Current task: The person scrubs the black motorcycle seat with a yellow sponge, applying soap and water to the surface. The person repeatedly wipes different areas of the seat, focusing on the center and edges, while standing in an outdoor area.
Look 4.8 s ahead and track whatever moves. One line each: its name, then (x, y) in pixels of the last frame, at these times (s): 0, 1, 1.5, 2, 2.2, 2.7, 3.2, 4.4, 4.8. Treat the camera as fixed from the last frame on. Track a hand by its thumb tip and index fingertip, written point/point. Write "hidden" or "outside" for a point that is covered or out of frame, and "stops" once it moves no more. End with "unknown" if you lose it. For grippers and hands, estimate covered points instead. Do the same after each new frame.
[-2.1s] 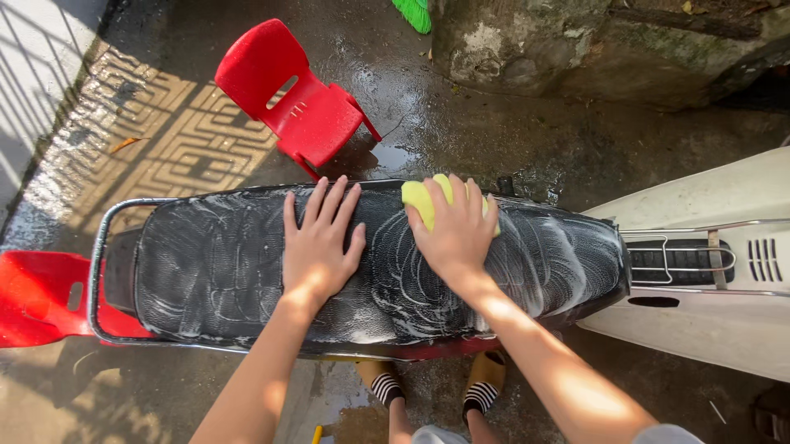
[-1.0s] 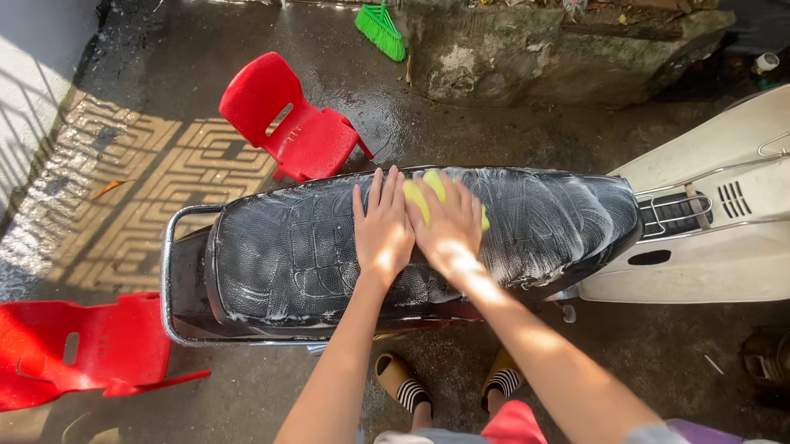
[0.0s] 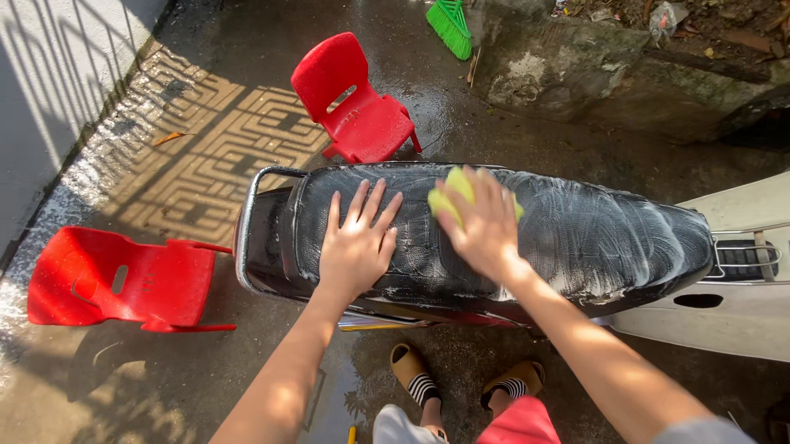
yellow sponge: (473, 201) (436, 191) (441, 184) (439, 185) (439, 219) (442, 236) (435, 223) (426, 197) (434, 208)
left hand: (392, 228)/(401, 196) (389, 227)/(396, 195) (382, 224)/(386, 189) stops
right hand: (438, 212)/(441, 190) (401, 206)/(399, 174) (406, 196)/(410, 170) (396, 211)/(393, 171) (395, 255)/(397, 221) (408, 273)/(399, 244) (403, 258)/(391, 231) (403, 215)/(411, 196) (402, 221)/(418, 207)

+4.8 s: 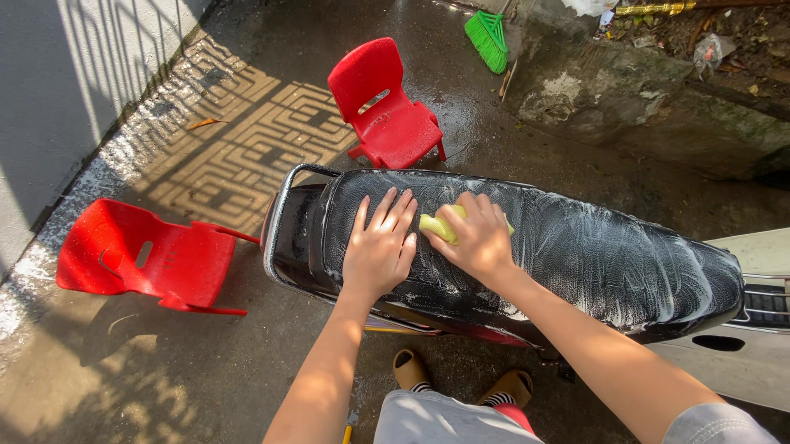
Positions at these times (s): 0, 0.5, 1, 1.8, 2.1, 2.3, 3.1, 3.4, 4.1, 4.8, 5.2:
yellow sponge: (460, 223) (463, 225) (475, 249) (494, 202) (482, 249) (522, 217) (553, 217) (468, 277) (533, 213) (477, 195) (453, 196)
right hand: (427, 232)/(444, 220) (427, 224)/(447, 219) (449, 262)/(462, 245) (472, 209)/(482, 184) (445, 263)/(450, 236) (500, 225)/(507, 199) (523, 212)/(535, 187) (438, 297)/(435, 261) (507, 218)/(510, 191) (443, 209)/(449, 183) (425, 201)/(431, 176)

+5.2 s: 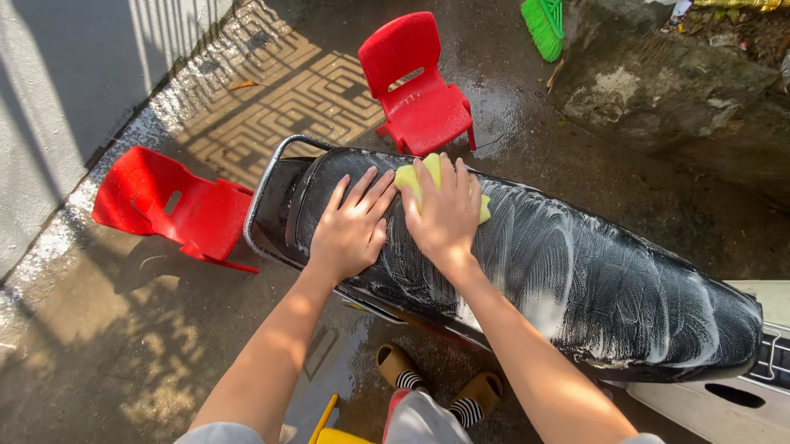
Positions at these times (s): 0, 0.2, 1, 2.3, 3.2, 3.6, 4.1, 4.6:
yellow sponge: (438, 187) (429, 248) (398, 215) (366, 222) (369, 192) (356, 177) (339, 165) (320, 166)
left hand: (382, 221)/(397, 184) (381, 220)/(399, 183) (348, 187)/(352, 151) (404, 252)/(407, 216) (407, 217)/(410, 178) (392, 203)/(397, 167) (363, 173)/(359, 142) (339, 173)/(331, 138)
right hand: (407, 189)/(419, 164) (396, 259)/(402, 228) (363, 220)/(377, 205) (435, 234)/(444, 203) (423, 227)/(438, 193) (423, 226)/(437, 192) (379, 213)/(398, 184) (383, 218)/(399, 188)

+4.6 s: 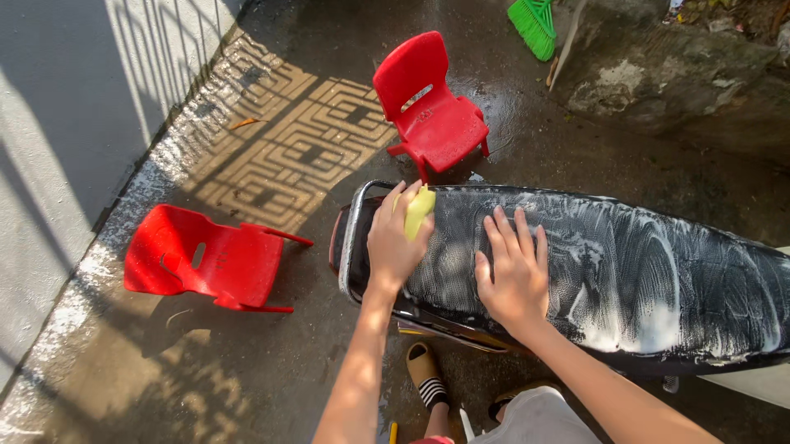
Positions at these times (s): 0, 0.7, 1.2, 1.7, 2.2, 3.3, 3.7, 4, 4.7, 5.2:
yellow sponge: (410, 212) (397, 252) (398, 213) (409, 196) (414, 190) (415, 259) (419, 273) (442, 232) (481, 242) (488, 217)
left hand: (431, 216)/(419, 183) (425, 261)/(413, 221) (420, 215)/(405, 187) (429, 200)/(416, 168) (446, 198)/(416, 172) (458, 289)/(461, 254) (463, 307)/(467, 266) (498, 257)/(483, 219) (530, 279)/(533, 242) (541, 243)/(538, 211)
right hand: (478, 254)/(487, 221) (479, 255)/(484, 220) (478, 256)/(484, 222) (478, 255)/(482, 222) (480, 254)/(484, 221) (483, 251)/(484, 223) (513, 251)/(509, 225) (508, 246)/(511, 218) (568, 237)/(561, 216) (565, 239)/(578, 216)

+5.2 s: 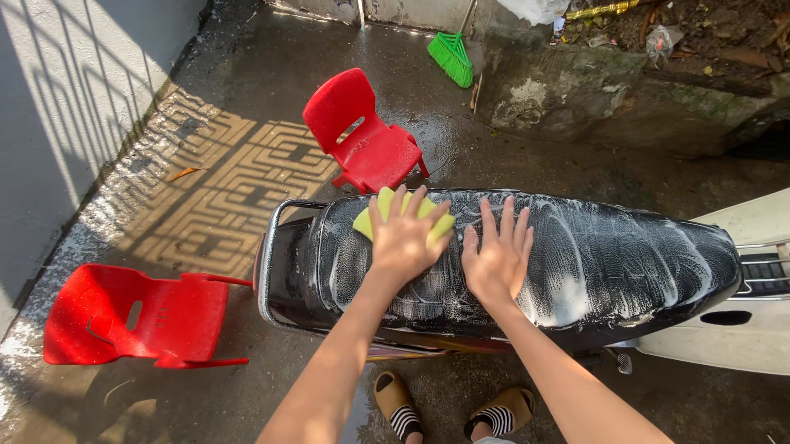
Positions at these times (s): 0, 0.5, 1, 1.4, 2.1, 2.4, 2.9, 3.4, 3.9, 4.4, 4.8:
yellow sponge: (402, 217) (418, 210) (453, 213) (490, 212) (587, 241) (626, 271) (644, 248) (657, 231) (681, 232) (685, 236) (670, 237)
left hand: (452, 233)/(447, 205) (464, 221)/(457, 192) (498, 227)/(491, 200) (530, 239)/(530, 201) (641, 259)/(624, 227) (673, 294)/(675, 251) (697, 275)/(693, 237) (709, 252)/(699, 219) (731, 271)/(737, 234) (722, 287)/(714, 222) (585, 279)/(592, 238)
right hand: (472, 227)/(483, 205) (519, 235)/(518, 205) (523, 234)/(522, 204) (537, 236)/(530, 211) (647, 222)/(638, 208) (671, 226)/(660, 209) (684, 226)/(671, 217) (721, 227)/(695, 219) (757, 233)/(727, 213) (707, 228)/(692, 204) (652, 255)/(663, 220)

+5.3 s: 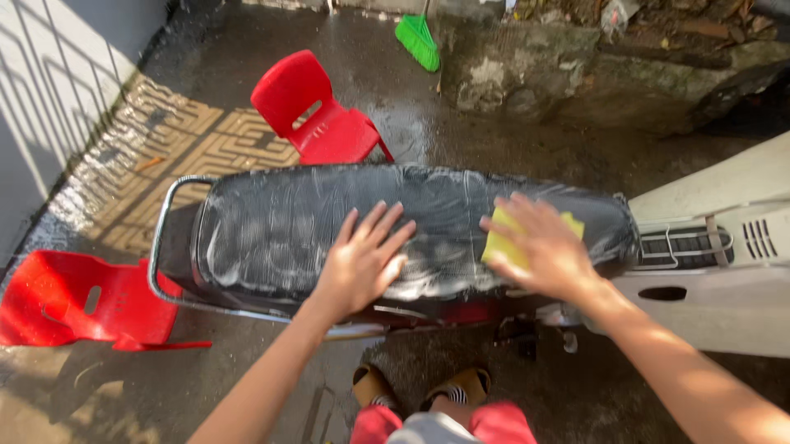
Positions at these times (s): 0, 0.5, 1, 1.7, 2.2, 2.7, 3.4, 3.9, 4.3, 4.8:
yellow sponge: (530, 238) (423, 245) (388, 232) (352, 204) (366, 194) (305, 170) (348, 158) (396, 153) (435, 163) (491, 169)
left hand: (405, 260)/(415, 224) (320, 259)/(326, 223) (307, 248)/(308, 207) (296, 231)/(267, 186) (282, 223)/(273, 181) (267, 203)/(240, 167) (261, 194)/(234, 170) (266, 193)/(245, 166) (356, 179)/(353, 170) (436, 194)/(435, 169)
right hand: (491, 262)/(482, 223) (386, 270)/(381, 225) (351, 255)/(340, 211) (308, 240)/(308, 196) (343, 221)/(342, 188) (282, 171)/(289, 165) (333, 154)/(343, 167) (379, 150)/(388, 158) (416, 157)/(424, 164) (465, 156)/(469, 165)

